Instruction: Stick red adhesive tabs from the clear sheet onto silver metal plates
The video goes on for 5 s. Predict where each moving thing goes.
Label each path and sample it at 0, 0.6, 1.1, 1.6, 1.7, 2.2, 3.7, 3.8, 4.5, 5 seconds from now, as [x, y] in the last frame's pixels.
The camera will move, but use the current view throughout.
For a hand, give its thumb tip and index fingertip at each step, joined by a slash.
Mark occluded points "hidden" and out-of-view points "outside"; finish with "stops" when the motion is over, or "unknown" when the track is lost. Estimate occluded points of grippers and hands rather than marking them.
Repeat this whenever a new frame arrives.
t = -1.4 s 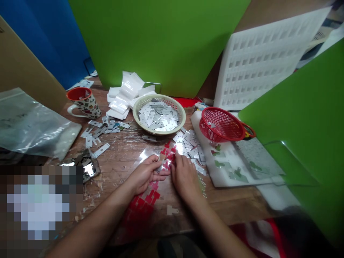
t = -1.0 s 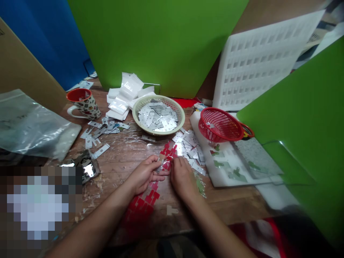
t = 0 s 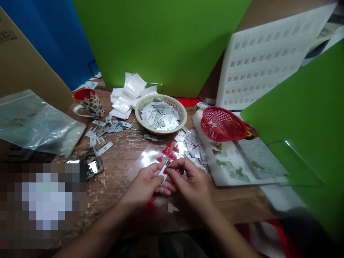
silver metal plate: hidden hidden hidden hidden hidden hidden hidden [126, 150] [143, 164] [142, 163]
left hand: [170, 176]/[171, 171] [172, 176]/[171, 170] [173, 170]/[171, 172] [175, 171]/[170, 173] [175, 172]/[170, 173] [170, 172]/[169, 174] [116, 141]/[118, 138] [126, 146]/[127, 141] [143, 171]/[140, 167] [144, 169]/[140, 167]
right hand: [171, 169]/[171, 169] [171, 170]/[170, 170] [172, 171]/[168, 169] [175, 164]/[172, 165] [175, 164]/[172, 164] [177, 160]/[171, 158] [170, 167]/[167, 166] [165, 173]/[162, 173] [158, 174]/[156, 173] [158, 174]/[157, 173]

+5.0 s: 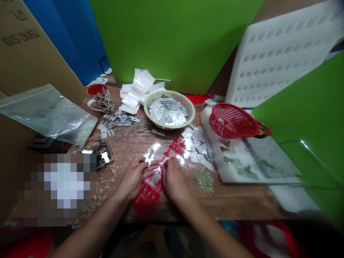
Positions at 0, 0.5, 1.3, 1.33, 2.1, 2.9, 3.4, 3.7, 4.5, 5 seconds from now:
silver metal plate: [150, 156] [150, 158] [149, 157] [149, 157] [156, 168] stops
left hand: [152, 162]/[148, 159] [153, 162]/[154, 158] [151, 162]/[152, 159] [152, 162]/[152, 159] [163, 174]/[163, 172] [162, 178]/[165, 172] [163, 178]/[166, 172] [163, 178]/[166, 173] [162, 179]/[166, 173] [163, 170]/[165, 174]

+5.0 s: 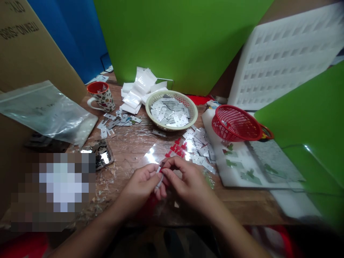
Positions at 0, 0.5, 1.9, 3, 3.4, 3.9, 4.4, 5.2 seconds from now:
clear sheet with red tabs: [160, 181] [160, 181] [160, 181] [160, 181] [160, 181] [160, 181] [160, 181] [158, 175]
silver metal plate: [160, 173] [159, 170] [161, 174] [239, 142] hidden hidden hidden hidden
left hand: [165, 173]/[167, 178] [165, 171]/[166, 176] [168, 174]/[169, 178] [139, 142]/[141, 140] [128, 119]/[125, 115] [126, 122]/[124, 119] [130, 123]/[127, 121] [145, 164]/[145, 165]
right hand: [166, 169]/[164, 171] [166, 168]/[163, 165] [165, 164]/[164, 161] [250, 142]/[248, 136] [193, 162]/[187, 158] [184, 166]/[178, 166] [180, 170]/[174, 169] [160, 174]/[158, 166]

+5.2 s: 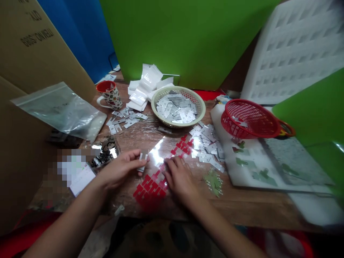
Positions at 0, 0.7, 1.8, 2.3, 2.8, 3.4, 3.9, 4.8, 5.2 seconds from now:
silver metal plate: [142, 161] [141, 166] [141, 165] [141, 165] [139, 168] [152, 177] [152, 180] stops
left hand: [150, 159]/[150, 160] [148, 167]/[148, 168] [147, 166]/[148, 166] [147, 166]/[146, 167] [147, 169]/[148, 170] [155, 189]/[161, 182] [155, 188]/[162, 186] stops
right hand: [166, 170]/[163, 162] [160, 181]/[155, 181] [160, 184]/[157, 182] [158, 187]/[155, 183] [157, 188]/[153, 191] [159, 177]/[160, 180] [161, 175]/[164, 177] [163, 180]/[158, 184] [162, 181]/[157, 185]

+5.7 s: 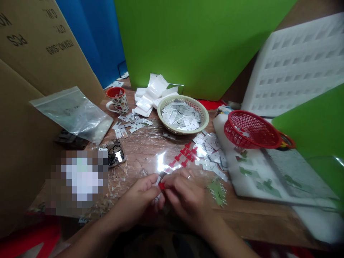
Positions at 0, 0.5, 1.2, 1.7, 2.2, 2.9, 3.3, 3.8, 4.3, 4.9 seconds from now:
silver metal plate: [160, 184] [162, 181] [165, 181] [166, 181] [165, 182] [166, 183] [170, 192] [219, 146] hidden hidden
red adhesive tab: [162, 186] [164, 181] [167, 180] [168, 181] [167, 182] [168, 176] [172, 186] [227, 146] hidden hidden
left hand: [164, 188]/[167, 191] [167, 183]/[169, 190] [169, 184]/[174, 189] [171, 184]/[175, 190] [172, 183]/[174, 190] [173, 183]/[175, 187] [178, 185]/[182, 193] [156, 144]/[157, 145] [144, 135]/[142, 130] [144, 133]/[142, 128]
right hand: [170, 186]/[165, 191] [173, 178]/[169, 178] [174, 174]/[171, 175] [175, 175]/[173, 178] [173, 177]/[169, 174] [184, 174]/[176, 159] [169, 175]/[172, 181] [235, 142]/[232, 144] [221, 160]/[220, 151] [183, 180]/[177, 177]

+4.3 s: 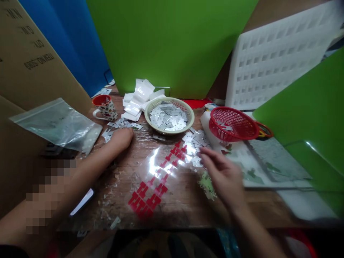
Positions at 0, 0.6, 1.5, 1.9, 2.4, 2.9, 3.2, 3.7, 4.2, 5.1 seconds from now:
clear sheet with red tabs: [160, 176] [160, 176] [156, 178] [152, 176] [150, 178] [149, 178] [150, 178] [148, 178] stops
silver metal plate: hidden hidden [131, 168] [126, 176] [125, 174] [126, 176] [118, 175] [122, 172] [123, 173] [139, 182]
left hand: [134, 139]/[132, 134] [134, 137]/[132, 132] [130, 171]/[126, 171] [126, 180]/[126, 175] [126, 179]/[125, 172] [125, 177]/[121, 177] [124, 174]/[119, 177] [125, 174]/[120, 179] [125, 174]/[120, 179] [142, 187]/[147, 182]
right hand: [203, 155]/[202, 147] [171, 178]/[166, 176] [152, 180]/[156, 162] [145, 173]/[143, 171] [141, 179]/[139, 178] [140, 180]/[138, 180] [141, 179]/[136, 176] [139, 180]/[137, 181] [140, 183]/[137, 185] [148, 175]/[149, 176]

